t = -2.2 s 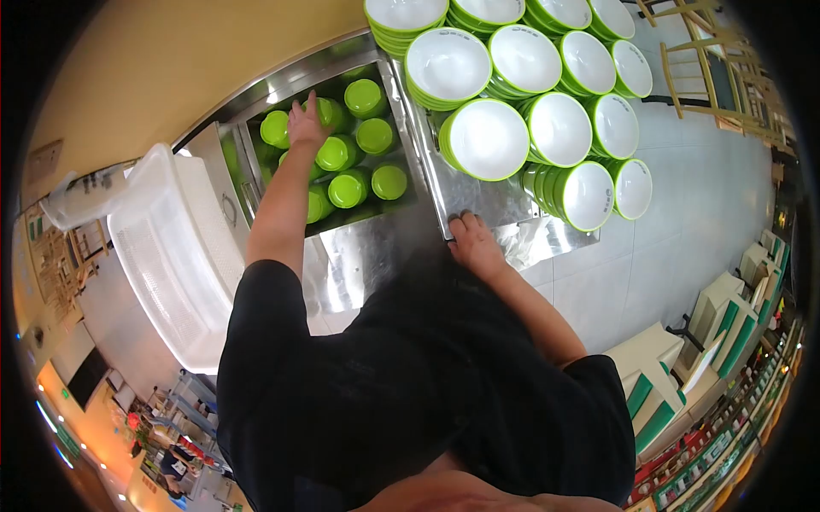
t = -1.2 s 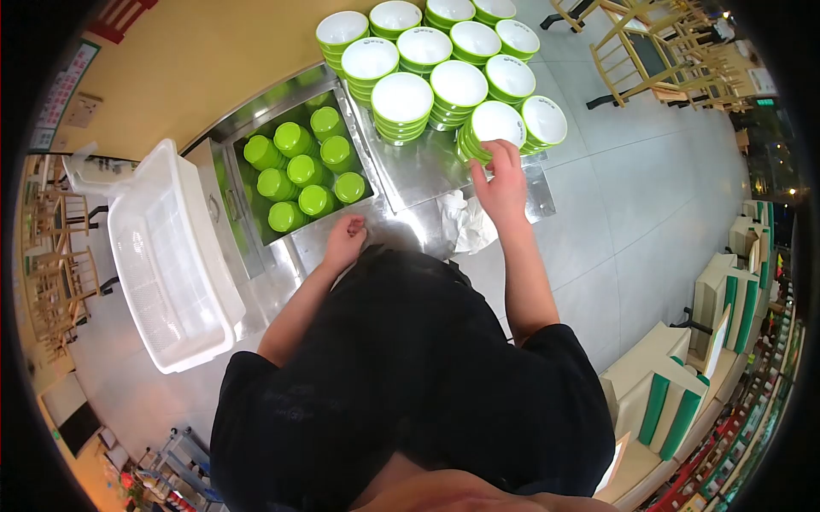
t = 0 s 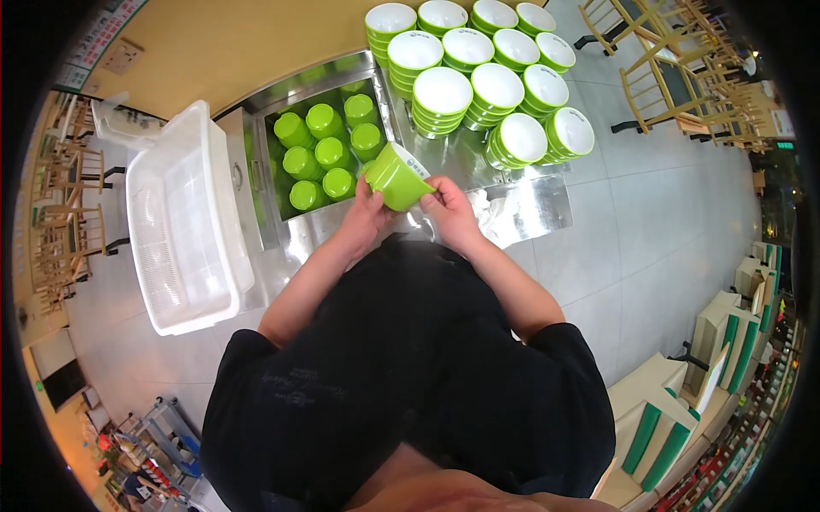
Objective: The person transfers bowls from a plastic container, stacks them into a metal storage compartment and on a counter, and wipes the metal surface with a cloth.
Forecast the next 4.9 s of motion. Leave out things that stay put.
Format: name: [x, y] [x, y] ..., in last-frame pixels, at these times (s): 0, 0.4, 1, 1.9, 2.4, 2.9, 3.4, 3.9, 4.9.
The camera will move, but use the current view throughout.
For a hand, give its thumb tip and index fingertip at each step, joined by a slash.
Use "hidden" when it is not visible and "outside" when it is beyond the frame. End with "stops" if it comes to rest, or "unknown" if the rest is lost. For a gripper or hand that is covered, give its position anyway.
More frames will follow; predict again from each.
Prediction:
green bowl with white interior: [398, 177] [369, 175] [354, 103] stops
green bowl with white interior: [521, 138] [521, 138] [521, 138] [521, 138] [521, 138] [521, 138] [521, 137] [473, 158] [303, 168]
left hand: [389, 189]/[380, 170] [356, 175]/[356, 167] [358, 114]/[341, 86] [364, 119]/[359, 101] [401, 204]/[402, 198] [384, 221]/[385, 215] [387, 228]/[388, 221] [396, 220]/[400, 214] [308, 162]/[291, 169]
right hand: [421, 196]/[420, 191] [411, 191]/[417, 180] [438, 175]/[439, 175] [438, 176]/[439, 173] [437, 180]/[439, 179] [489, 172]/[494, 164] [511, 162]/[516, 159] [480, 188]/[484, 183] [426, 206]/[434, 194]

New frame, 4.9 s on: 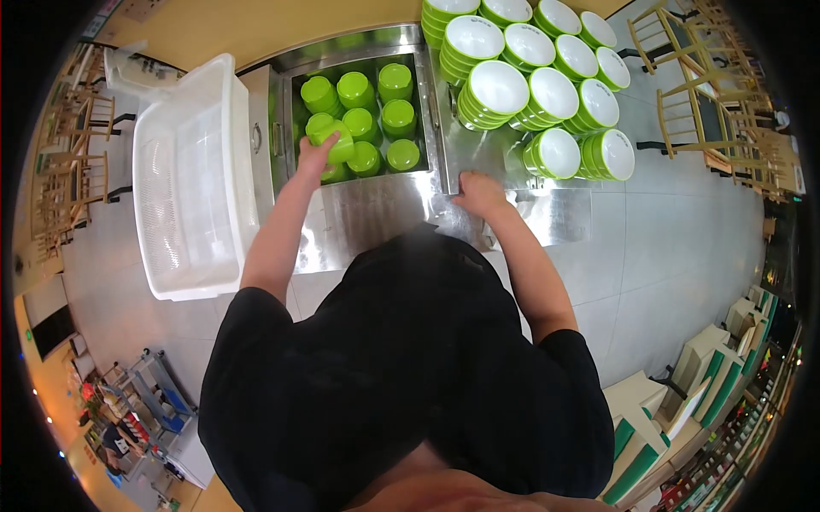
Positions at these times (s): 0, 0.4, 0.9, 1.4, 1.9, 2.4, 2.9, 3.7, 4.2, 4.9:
green bowl with white interior: [331, 138] [323, 123] stops
green bowl with white interior: [556, 152] [556, 152] [556, 152] [556, 152] [556, 152] [556, 152] [565, 159] [400, 175] [356, 148] [367, 121]
left hand: [337, 134]/[316, 138] [335, 129]/[315, 102] [331, 136]/[322, 108] [354, 124]/[334, 99] [414, 215]/[413, 205] [403, 222]/[402, 215] [402, 218]/[402, 210] [395, 180]/[380, 166] [361, 161]/[335, 127] [360, 135]/[367, 101]
right hand: [456, 199]/[466, 188] [454, 199]/[465, 185] [455, 200]/[465, 182] [455, 198]/[465, 184] [470, 207]/[477, 196] [544, 177]/[552, 167] [552, 184]/[558, 181] [436, 196]/[438, 185] [457, 164]/[465, 168] [458, 162]/[465, 165]

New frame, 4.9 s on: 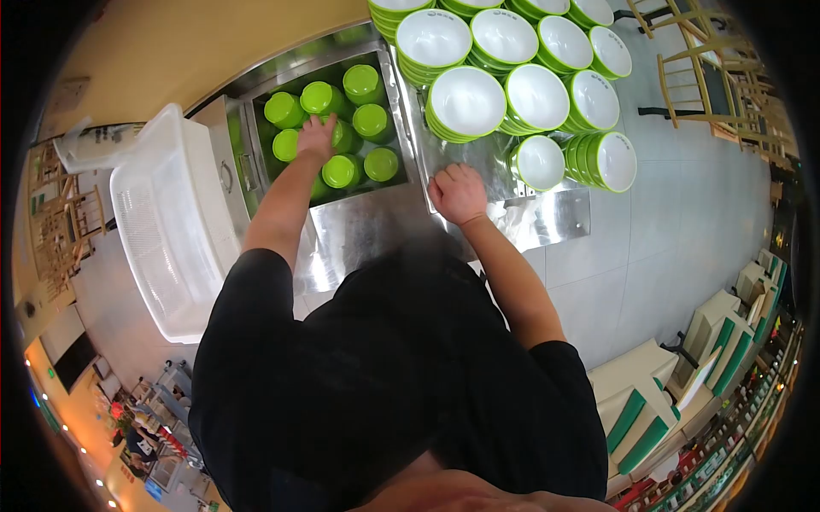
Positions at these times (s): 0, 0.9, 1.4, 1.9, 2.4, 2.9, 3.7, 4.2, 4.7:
green bowl with white interior: [538, 163] [538, 163] [538, 163] [535, 162] [412, 207] [351, 200] [372, 121] stops
left hand: [332, 152]/[334, 114] [391, 222]/[392, 209] [370, 238]/[369, 231] [380, 241]/[379, 233] [387, 236]/[395, 214] [349, 206]/[349, 191] [374, 144]/[362, 102] [376, 138]/[374, 97] [398, 177]/[395, 158]
right hand: [434, 182]/[441, 184] [436, 186]/[443, 189] [514, 201]/[525, 189] [522, 186]/[531, 184] [435, 231]/[435, 225] [433, 192]/[438, 189] [447, 174]/[453, 176] stops

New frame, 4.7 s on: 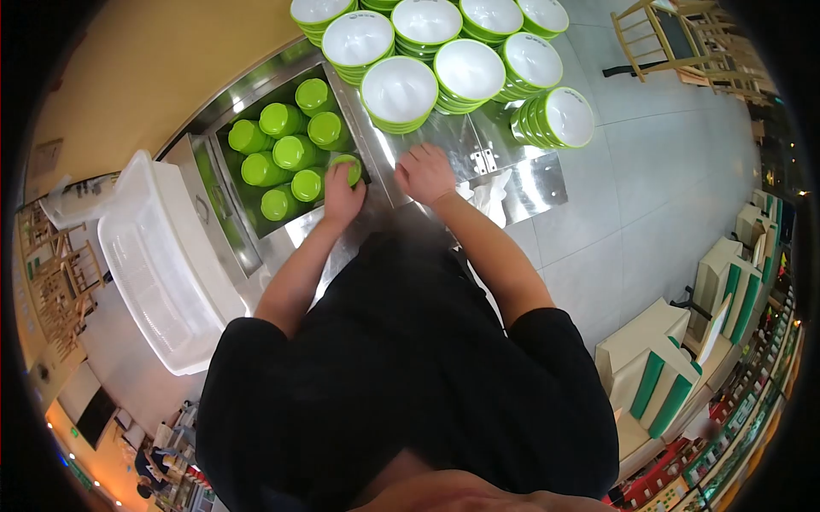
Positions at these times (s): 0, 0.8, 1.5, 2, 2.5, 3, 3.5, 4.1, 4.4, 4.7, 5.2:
green bowl with white interior: [568, 118] [568, 118] [566, 122] [555, 129] [549, 150] [345, 226] [282, 223] [271, 205] [274, 203] [275, 203] [273, 213]
left hand: [359, 179]/[352, 161] [350, 242]/[351, 233] [355, 244]/[356, 237] [359, 245]/[359, 238] [358, 244]/[358, 237] [307, 212]/[359, 199] [268, 214]/[280, 206] [282, 206]/[254, 187] [289, 207]/[265, 187] [291, 204]/[269, 185] [339, 226]/[332, 210]
right hand: [400, 166]/[408, 167] [499, 153]/[506, 149] [545, 144]/[566, 145] [536, 150]/[556, 150] [532, 177]/[551, 175] [368, 253]/[376, 236] [381, 194]/[390, 192] [388, 184]/[394, 183] [387, 182]/[393, 181] unknown

